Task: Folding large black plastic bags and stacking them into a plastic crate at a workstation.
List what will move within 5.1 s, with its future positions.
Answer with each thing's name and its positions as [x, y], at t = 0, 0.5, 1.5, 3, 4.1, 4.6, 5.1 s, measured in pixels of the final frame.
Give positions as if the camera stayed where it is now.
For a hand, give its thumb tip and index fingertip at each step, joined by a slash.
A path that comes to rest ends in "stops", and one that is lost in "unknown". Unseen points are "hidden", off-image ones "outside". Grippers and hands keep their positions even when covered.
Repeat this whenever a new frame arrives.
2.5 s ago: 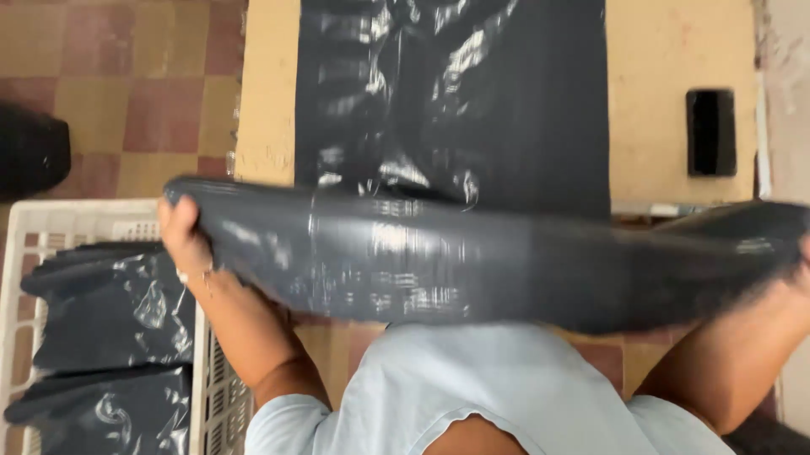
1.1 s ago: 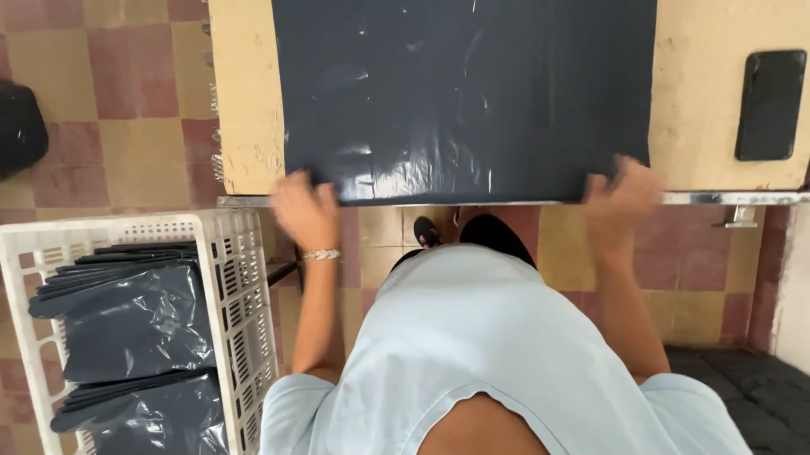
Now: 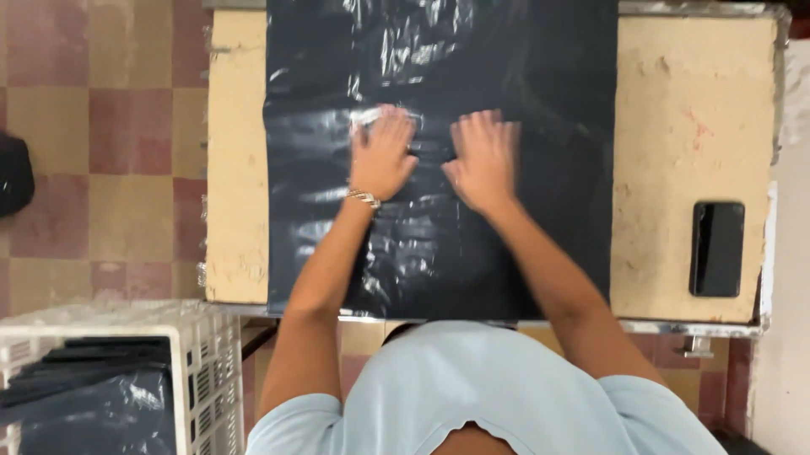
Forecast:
large black plastic bag: [440, 145] [444, 130] [446, 167] [459, 182] [442, 213] [445, 213] [451, 235]
left hand: [406, 154]/[391, 113] [398, 99]/[380, 67] [341, 115]/[323, 125] [256, 116]/[257, 116] [326, 227]/[288, 201] [359, 211]/[332, 171] [361, 303]/[355, 303]
right hand: [456, 160]/[479, 119] [592, 10]/outside [613, 106]/[603, 113] unknown

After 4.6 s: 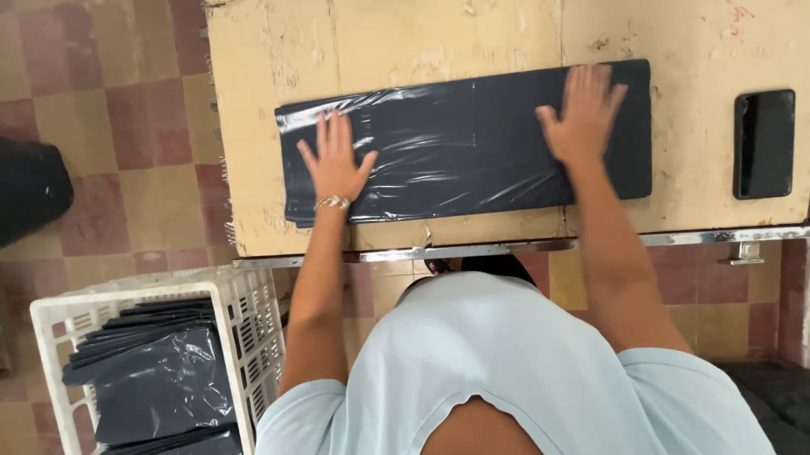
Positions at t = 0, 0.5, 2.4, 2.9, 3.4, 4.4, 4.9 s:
large black plastic bag: [466, 145] [475, 166] [280, 222] [182, 387] [170, 385] [156, 368] [154, 374]
left hand: [379, 155]/[347, 118] [391, 250]/[386, 251] [247, 350]/[221, 351] unknown
right hand: [536, 108]/[572, 67] [407, 254]/[407, 220] [366, 253]/[359, 227] [151, 360]/[143, 354] [170, 381]/[132, 347] [191, 375]/[163, 328] [218, 334]/[196, 315]

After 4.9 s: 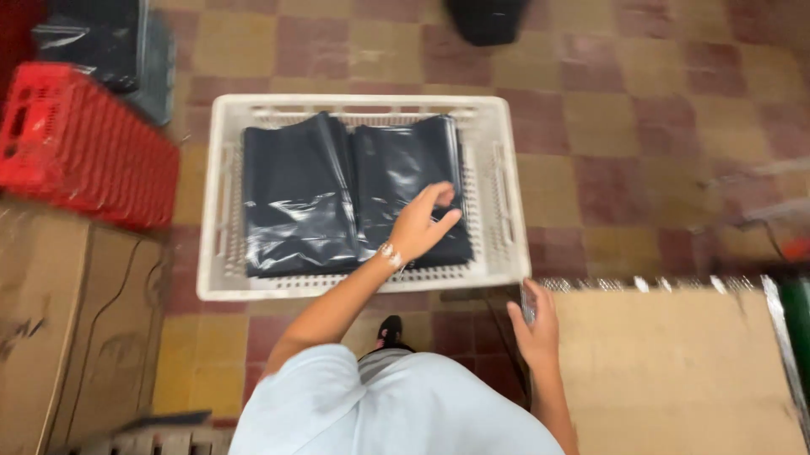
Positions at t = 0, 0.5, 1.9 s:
left hand: [458, 216]/[451, 192] outside outside
right hand: [511, 306]/[526, 283] outside outside

